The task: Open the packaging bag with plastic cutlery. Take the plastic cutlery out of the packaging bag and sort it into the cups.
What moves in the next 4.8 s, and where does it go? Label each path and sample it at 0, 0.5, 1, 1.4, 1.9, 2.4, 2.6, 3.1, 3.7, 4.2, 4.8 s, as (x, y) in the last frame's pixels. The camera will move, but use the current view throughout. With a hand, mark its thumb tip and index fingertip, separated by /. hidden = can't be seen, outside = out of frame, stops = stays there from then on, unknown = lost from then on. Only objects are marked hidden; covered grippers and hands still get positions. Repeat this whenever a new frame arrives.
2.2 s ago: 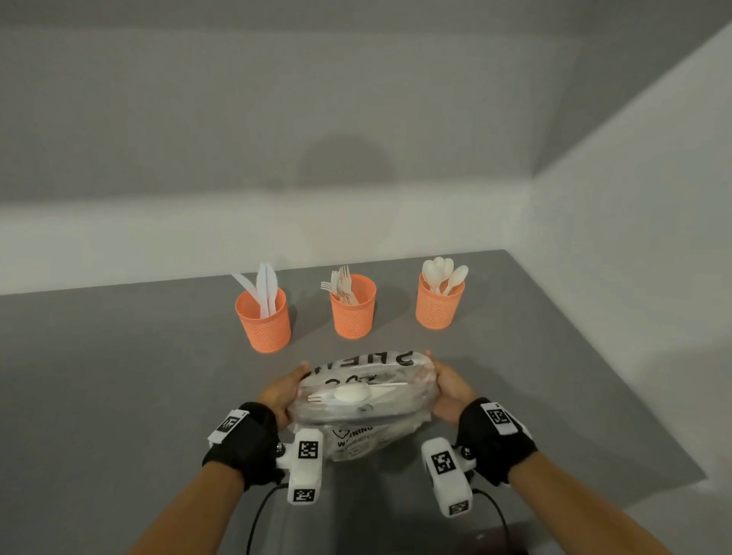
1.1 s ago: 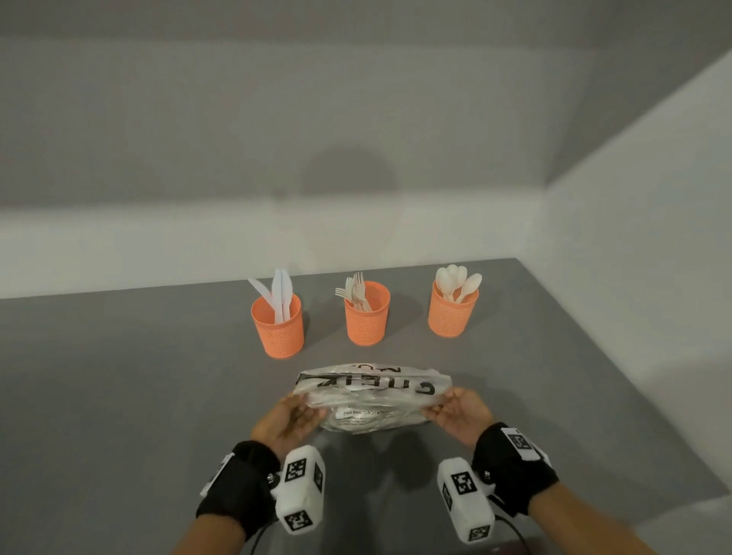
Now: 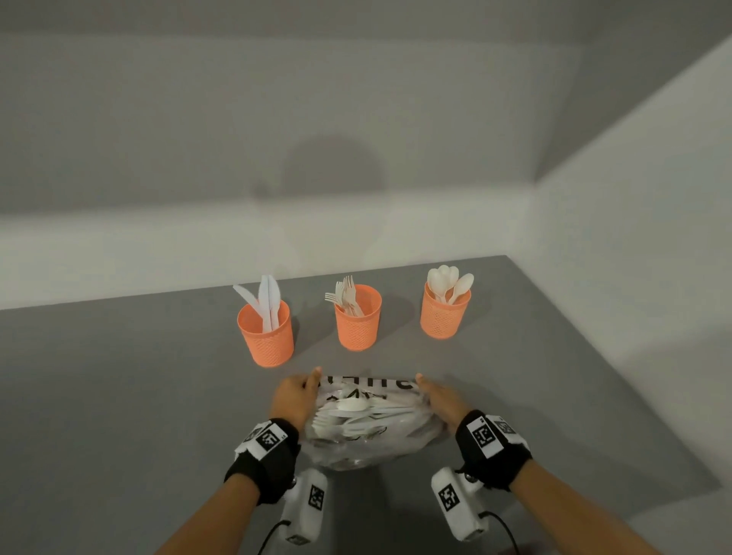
clear printed plastic cutlery bag: (371, 421) (360, 420) (417, 383) (431, 386) (425, 394) (479, 387) (481, 392) (492, 386) (501, 386) stops
bunch of white plastic cutlery: (361, 410) (359, 409) (410, 377) (410, 380) (406, 385) (460, 370) (465, 373) (477, 368) (480, 324) (386, 327) (337, 359)
left hand: (318, 369)/(310, 396) (319, 432)/(324, 408) (356, 387)/(368, 358) (373, 390)/(379, 358) (376, 393)/(377, 357) (420, 373)/(432, 340) (428, 376)/(437, 345) (436, 371)/(444, 341) (411, 336)/(421, 334) (357, 354)/(386, 360) (352, 346)/(356, 353)
right hand: (415, 372)/(406, 400) (407, 405)/(389, 396) (477, 388)/(454, 341) (433, 393)/(426, 358) (418, 408)/(413, 377) (473, 386)/(463, 360) (473, 392)/(472, 371) (486, 385)/(480, 372) (463, 333)/(467, 332) (362, 342)/(366, 341) (326, 385)/(323, 377)

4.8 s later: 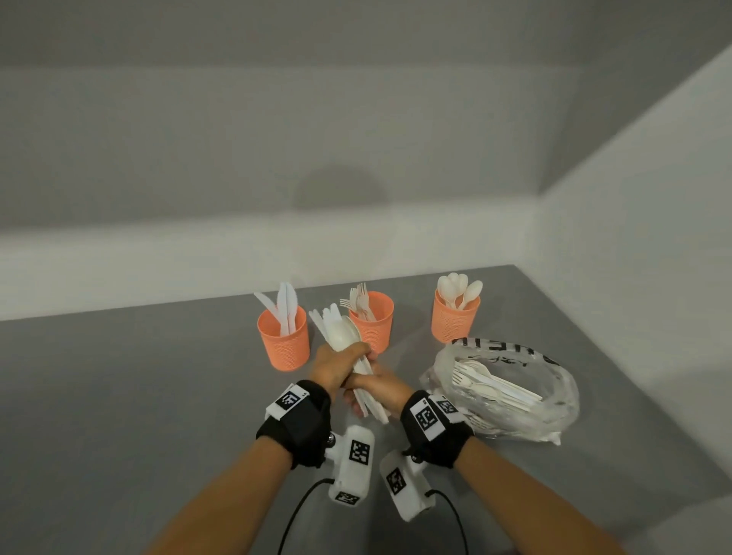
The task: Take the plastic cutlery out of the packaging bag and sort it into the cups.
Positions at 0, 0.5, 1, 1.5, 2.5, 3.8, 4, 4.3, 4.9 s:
bunch of white plastic cutlery: (352, 359) (380, 354) (394, 337) (405, 338) (393, 331) (384, 314) (384, 312) (385, 313) (405, 317)
few white plastic knives: hidden hidden hidden (338, 324) (358, 324) (246, 277) (260, 298) (277, 298) (269, 309)
left hand: (367, 347)/(371, 353) (354, 309)/(347, 308) (370, 312)/(366, 310) (344, 291)/(350, 298) (381, 316)/(382, 319) (264, 249)/(270, 275) (276, 271)/(275, 285) (291, 267)/(291, 271) (372, 279)/(386, 287)
right hand: (343, 383)/(340, 376) (374, 342)/(362, 359) (382, 332)/(382, 347) (391, 335)/(392, 340) (385, 320)/(377, 338) (374, 303)/(366, 317) (372, 303)/(364, 315) (374, 301)/(357, 305) (391, 300)/(374, 320)

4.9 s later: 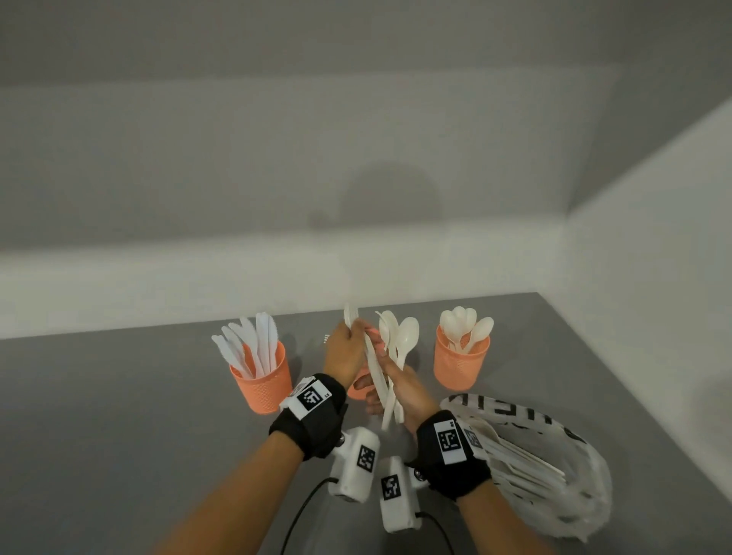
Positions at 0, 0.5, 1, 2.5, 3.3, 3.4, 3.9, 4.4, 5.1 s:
clear printed plastic cutlery bag: (532, 463) (532, 463) (532, 463) (532, 463) (532, 463) (532, 463) (532, 463) (532, 463) (499, 467)
bunch of white plastic cutlery: (392, 366) (403, 365) (422, 360) (472, 315) (466, 307) (462, 312) hidden hidden (472, 330)
few white plastic forks: (366, 349) (361, 324) (343, 313) (365, 327) hidden hidden hidden hidden (350, 339)
left hand: (356, 318)/(372, 329) (383, 318)/(379, 305) (360, 304)/(356, 311) (374, 318)/(376, 304) (390, 314)/(372, 289) (389, 314)/(371, 289) (384, 328)/(366, 304) (386, 329)/(370, 308) (453, 437)/(463, 417)
right hand: (376, 345)/(356, 368) (394, 336)/(363, 347) (402, 339)/(390, 361) (461, 304)/(465, 304) (462, 304)/(464, 282) (462, 301)/(460, 291) (476, 310)/(469, 306) (470, 314)/(472, 312) (505, 456)/(520, 459)

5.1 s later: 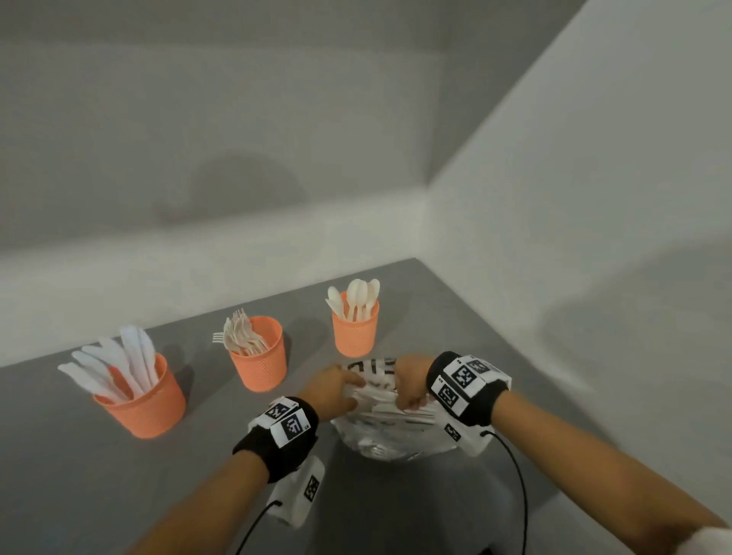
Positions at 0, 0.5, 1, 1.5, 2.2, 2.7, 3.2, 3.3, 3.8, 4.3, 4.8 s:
clear printed plastic cutlery bag: (391, 412) (409, 404) (413, 400) (418, 404) (427, 399) (410, 392) stops
bunch of white plastic cutlery: hidden (389, 391) (395, 381) (399, 385) (419, 364) (407, 324) (280, 333) (268, 338) (228, 352) (231, 369) (239, 364)
left hand: (355, 400)/(363, 381) (356, 400)/(370, 364) (367, 388)/(379, 357) (369, 389)/(375, 357) (376, 375)/(381, 345) (349, 341)/(358, 342) (247, 360)/(289, 364) (231, 352)/(279, 360) (253, 346)/(249, 348) (246, 338)/(261, 344) (207, 324)/(198, 321)
right hand: (400, 403)/(411, 401) (403, 413)/(399, 375) (406, 405)/(411, 379) (398, 410)/(407, 393) (406, 390)/(408, 365) (374, 324)/(385, 323) (248, 339)/(257, 335) (232, 346)/(245, 334) (223, 387)/(226, 371) (208, 394)/(201, 401) (211, 379)/(216, 364)

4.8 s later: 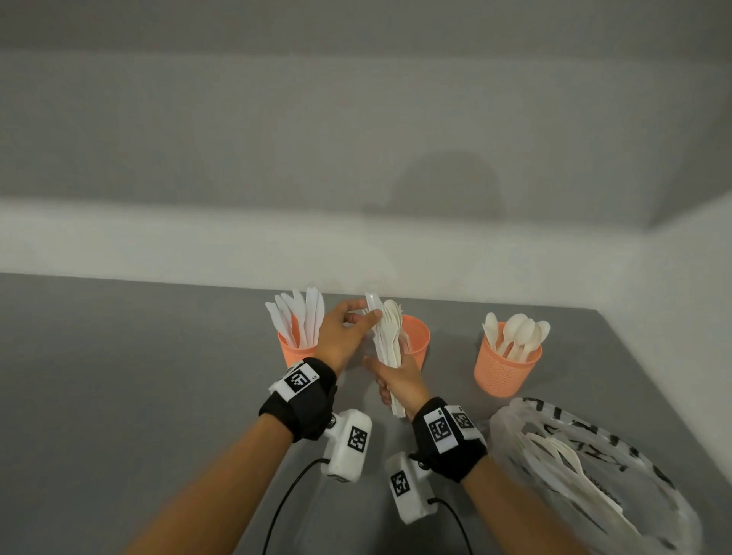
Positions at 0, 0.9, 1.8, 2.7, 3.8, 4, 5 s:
bunch of white plastic cutlery: (390, 355) (405, 358) (400, 363) (402, 354) (408, 346) (409, 344) (403, 345)
few white plastic knives: hidden (334, 325) (349, 322) (351, 305) (288, 271) (275, 255) (307, 313)
left hand: (376, 309)/(368, 303) (327, 287)/(327, 279) (371, 302)/(367, 319) (378, 295)/(371, 309) (302, 245)/(305, 273) (283, 225)/(290, 257) (412, 320)/(391, 310)
right hand: (364, 357)/(372, 346) (388, 341)/(383, 351) (379, 356)/(374, 360) (377, 349)/(378, 344) (389, 330)/(387, 336) (391, 326)/(389, 340) (379, 340)/(383, 339)

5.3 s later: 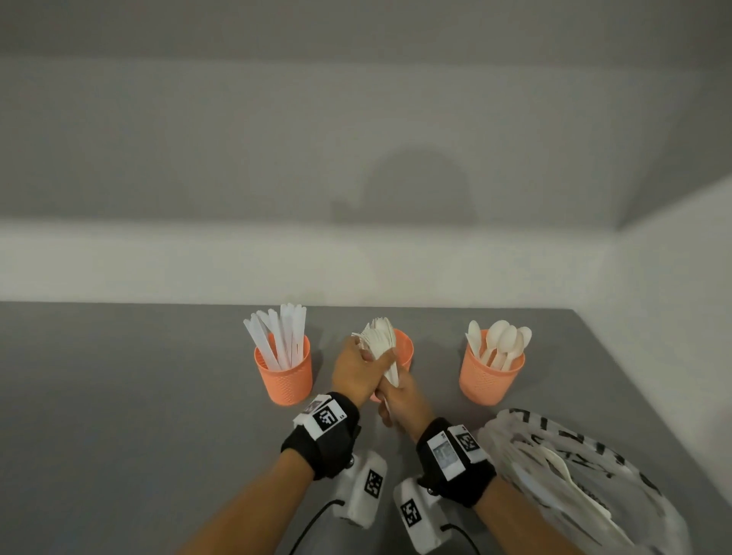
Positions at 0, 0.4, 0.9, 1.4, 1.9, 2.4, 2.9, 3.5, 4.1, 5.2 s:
bunch of white plastic cutlery: (387, 362) (399, 371) (419, 369) (411, 371) (416, 373) (422, 367) (406, 361) (407, 375) (448, 356) (497, 335)
few white plastic forks: hidden hidden (356, 349) (384, 375) (395, 372) (365, 360) (378, 345) (362, 335) (420, 318) (380, 338)
left hand: (392, 349)/(376, 346) (395, 350)/(390, 356) (351, 326)/(368, 349) (385, 357)/(399, 369) (392, 356)/(399, 364) (361, 339)/(370, 348) (399, 343)/(384, 335) (379, 336)/(375, 327) (438, 316)/(434, 312) (405, 339)/(416, 333)
right hand: (373, 369)/(376, 356) (390, 362)/(385, 354) (408, 356)/(397, 367) (400, 366)/(386, 375) (403, 366)/(391, 381) (412, 361)/(400, 364) (398, 361)/(389, 376) (407, 354)/(373, 381) (437, 338)/(431, 320) (486, 333)/(481, 324)

